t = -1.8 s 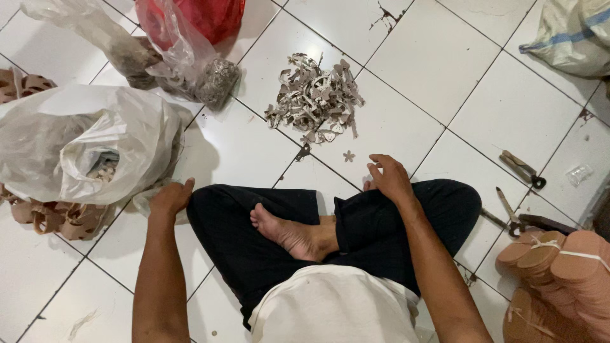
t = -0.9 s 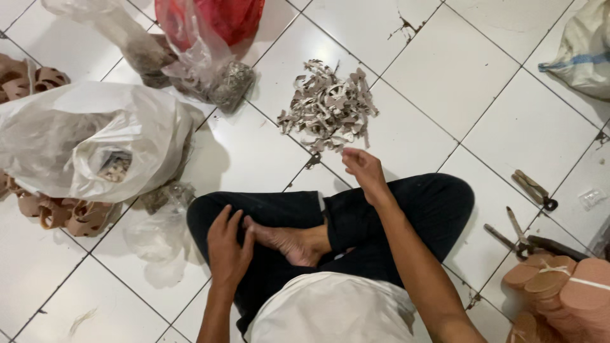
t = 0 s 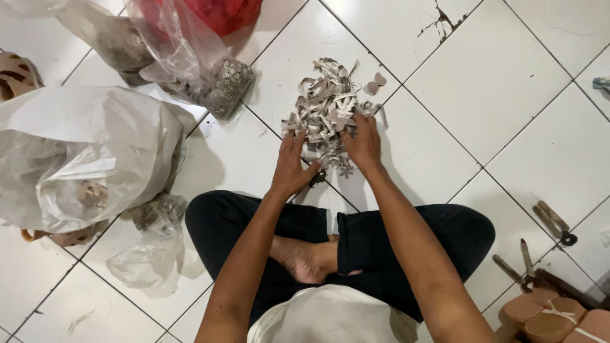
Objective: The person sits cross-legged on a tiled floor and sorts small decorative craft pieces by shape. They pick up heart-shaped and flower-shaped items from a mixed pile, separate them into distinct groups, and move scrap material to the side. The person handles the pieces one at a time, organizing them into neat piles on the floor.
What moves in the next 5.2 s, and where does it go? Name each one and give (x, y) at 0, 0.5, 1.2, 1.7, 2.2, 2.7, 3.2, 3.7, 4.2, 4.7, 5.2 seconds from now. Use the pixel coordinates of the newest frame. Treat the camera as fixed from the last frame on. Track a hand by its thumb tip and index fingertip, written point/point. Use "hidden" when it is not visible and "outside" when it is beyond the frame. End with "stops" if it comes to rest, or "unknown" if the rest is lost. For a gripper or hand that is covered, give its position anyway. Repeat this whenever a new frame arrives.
pile of mixed taupe and white cutouts: (329, 114) (309, 113) (307, 115) (307, 115) (307, 115) (307, 115) (307, 115) (307, 115) (307, 115) (296, 120) (300, 128)
taupe butterfly cutout: (376, 84) (376, 84) (376, 84) (376, 84) (375, 84) (369, 97) (362, 109) (355, 122) stops
long thin taupe scrap strip: hidden (361, 121) (362, 133) (398, 104) (425, 67) (425, 67) (425, 67) (425, 67) (425, 67) (393, 88) (388, 110)
short looped scrap strip: hidden hidden hidden hidden hidden hidden (356, 116) (382, 150) (421, 81) (389, 90) (378, 99)
left hand: (322, 157)/(300, 121) (327, 161)/(324, 139) (344, 171)/(348, 172) (348, 193)/(346, 183) (278, 202)/(271, 193) (284, 196)/(277, 187) (331, 157)/(329, 133) (375, 160)/(375, 169) (336, 189)/(334, 183) (312, 174)/(310, 147) (180, 191)/(178, 178)
right hand: (335, 126)/(347, 102) (357, 141)/(359, 128) (382, 140)/(381, 137) (399, 110)/(395, 110) (379, 80)/(388, 61) (346, 99)/(346, 84) (361, 125)/(356, 125) (387, 134)/(386, 144) (420, 70)/(432, 51) (391, 104)/(393, 91) (572, 242)/(589, 234)

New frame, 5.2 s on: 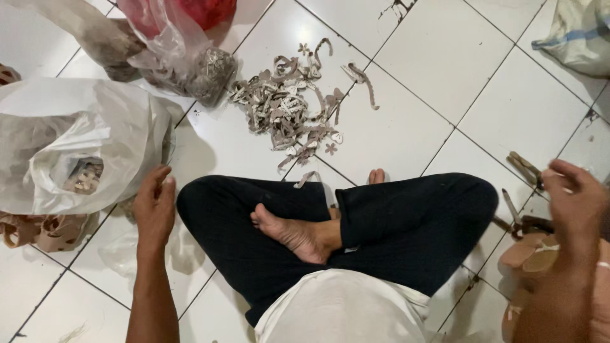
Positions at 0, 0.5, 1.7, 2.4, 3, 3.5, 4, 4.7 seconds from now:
long thin taupe scrap strip: (366, 84) (366, 84) (363, 77) (371, 79) (373, 78) (356, 34) stops
short looped scrap strip: (353, 74) (353, 74) (352, 72) (390, 70) (379, 61) (378, 35) (376, 7) (376, 7)
curved taupe and white scrap strip: hidden hidden hidden hidden hidden hidden (343, 74) (338, 126)
left hand: (172, 179)/(169, 168) (249, 246)/(232, 225) (242, 231)/(220, 226) (351, 79)/(363, 80) (376, 143)/(370, 136) (300, 151)/(293, 144) (282, 95)/(284, 90) (331, 135)/(328, 140)
right hand: (545, 179)/(558, 171) (387, 170)/(387, 155) (354, 73)/(357, 66) (379, 74)/(370, 71) (374, 72)/(375, 70) (350, 39)/(345, 13) (350, 82)/(351, 80) (333, 129)/(328, 131)

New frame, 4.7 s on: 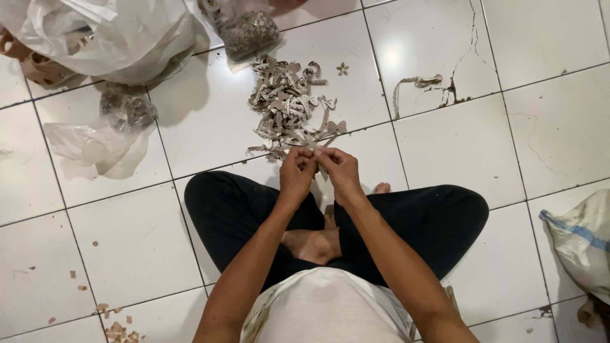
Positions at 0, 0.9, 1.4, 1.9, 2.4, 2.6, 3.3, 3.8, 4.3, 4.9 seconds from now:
curved taupe and white scrap strip: (316, 152) (399, 89) (396, 84) (396, 84) (396, 84) (396, 84) (396, 84) (396, 84) (396, 84) hidden
angular taupe scrap strip: hidden hidden (317, 146) (337, 130) (343, 135) (395, 84) (413, 91) (413, 91) (413, 91) hidden
curled white scrap strip: hidden hidden hidden hidden hidden hidden hidden (331, 139) (346, 142) (384, 112)
left hand: (316, 157)/(312, 158) (284, 137)/(274, 125) (289, 126)/(290, 119) (285, 123)/(285, 120) (310, 141)/(307, 128) (295, 150)/(291, 134) (276, 142)/(274, 137) (290, 117)/(303, 101) (281, 93)/(280, 91) (317, 141)/(313, 131)
right hand: (318, 152)/(315, 151) (408, 108)/(417, 97) (325, 156)/(327, 151) (344, 135)/(341, 128) (346, 142)/(343, 141) (399, 100)/(403, 87) (321, 140)/(319, 133) (338, 141)/(337, 131) (351, 140)/(352, 133) (385, 102)/(389, 88)

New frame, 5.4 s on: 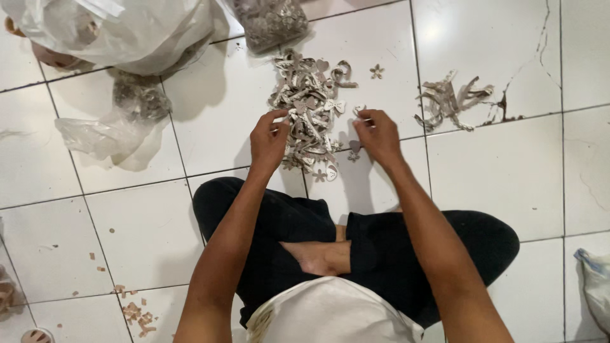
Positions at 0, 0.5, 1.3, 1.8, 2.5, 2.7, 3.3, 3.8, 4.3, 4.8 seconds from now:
narrow taupe scrap strip: hidden hidden (347, 125) (444, 104) (442, 102) hidden hidden hidden hidden hidden
small taupe scrap strip: hidden hidden hidden hidden (340, 110) (352, 138) (376, 149) (332, 145) (453, 106) hidden
left hand: (287, 122)/(286, 111) (290, 94)/(293, 83) (296, 97)/(300, 93) (337, 163)/(339, 154) (303, 120)/(303, 113) (317, 93)/(313, 91) (340, 99)/(327, 92) (328, 146)/(327, 146) (255, 162)/(252, 151) (301, 149)/(296, 149)
right hand: (356, 122)/(361, 114) (318, 101)/(318, 93) (354, 138)/(353, 134) (447, 116)/(460, 102) (341, 111)/(343, 111) (353, 139)/(355, 135) (372, 156)/(372, 152) (341, 157)/(339, 151) (449, 128)/(467, 115) (334, 158)/(338, 157)

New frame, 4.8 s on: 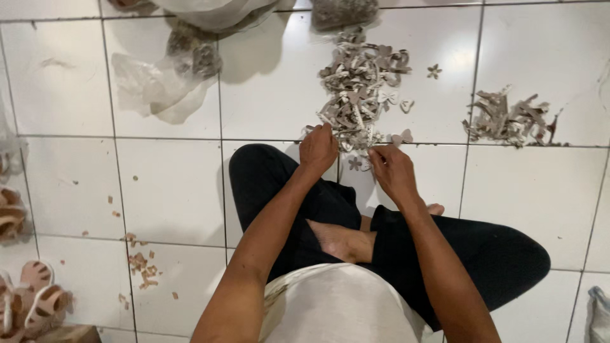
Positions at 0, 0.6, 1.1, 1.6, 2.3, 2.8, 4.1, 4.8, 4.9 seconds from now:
thin pale scrap strip: (369, 152) (357, 158) (528, 133) hidden hidden hidden hidden hidden hidden
jagged pale scrap strip: hidden hidden hidden (339, 140) (349, 151) (514, 119) hidden hidden hidden
bent white scrap strip: hidden hidden hidden hidden hidden hidden (347, 133) (497, 112) (510, 113)
left hand: (334, 136)/(329, 136) (357, 164)/(352, 165) (314, 136)/(315, 130) (310, 135)/(311, 132) (343, 154)/(347, 148) (348, 129)/(353, 119) (315, 121)/(314, 123) (311, 132)/(311, 128) (306, 125)/(305, 119)
right hand: (369, 151)/(372, 150) (360, 166)/(364, 159) (527, 145)/(545, 134) (357, 133)/(362, 131) (359, 164)/(355, 160) (512, 137)/(530, 126) (359, 133)/(364, 122) (500, 135)/(506, 131) (516, 145)/(531, 134)

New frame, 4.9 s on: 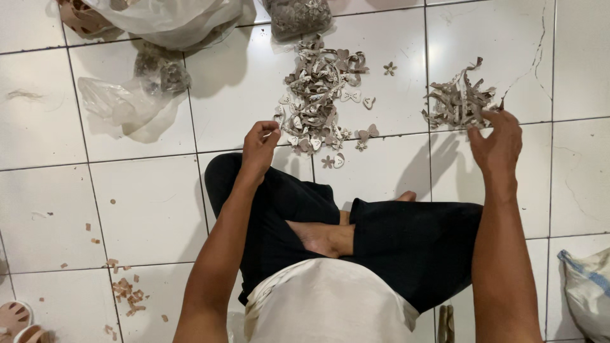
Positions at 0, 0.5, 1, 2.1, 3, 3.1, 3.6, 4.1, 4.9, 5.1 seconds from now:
wavy taupe scrap strip: hidden hidden (339, 140) (397, 138) hidden hidden hidden hidden hidden hidden
slender taupe scrap strip: hidden hidden hidden hidden (343, 166) (350, 169) (333, 137) (319, 126) (515, 92) hidden
left hand: (279, 131)/(278, 126) (273, 122)/(269, 114) (276, 109)/(273, 113) (325, 151)/(325, 146) (317, 108)/(316, 102) (315, 109)/(315, 104) (301, 117)/(298, 116) (318, 136)/(315, 115) (302, 118)/(300, 120) (294, 114)/(290, 109)
right hand: (473, 129)/(484, 117) (333, 134)/(340, 134) (352, 146)/(353, 141) (413, 142)/(418, 135) (351, 170)/(351, 167) (355, 175)/(352, 170) (330, 141)/(336, 133) (321, 129)/(323, 131) (509, 102)/(514, 98) (496, 117)/(518, 105)

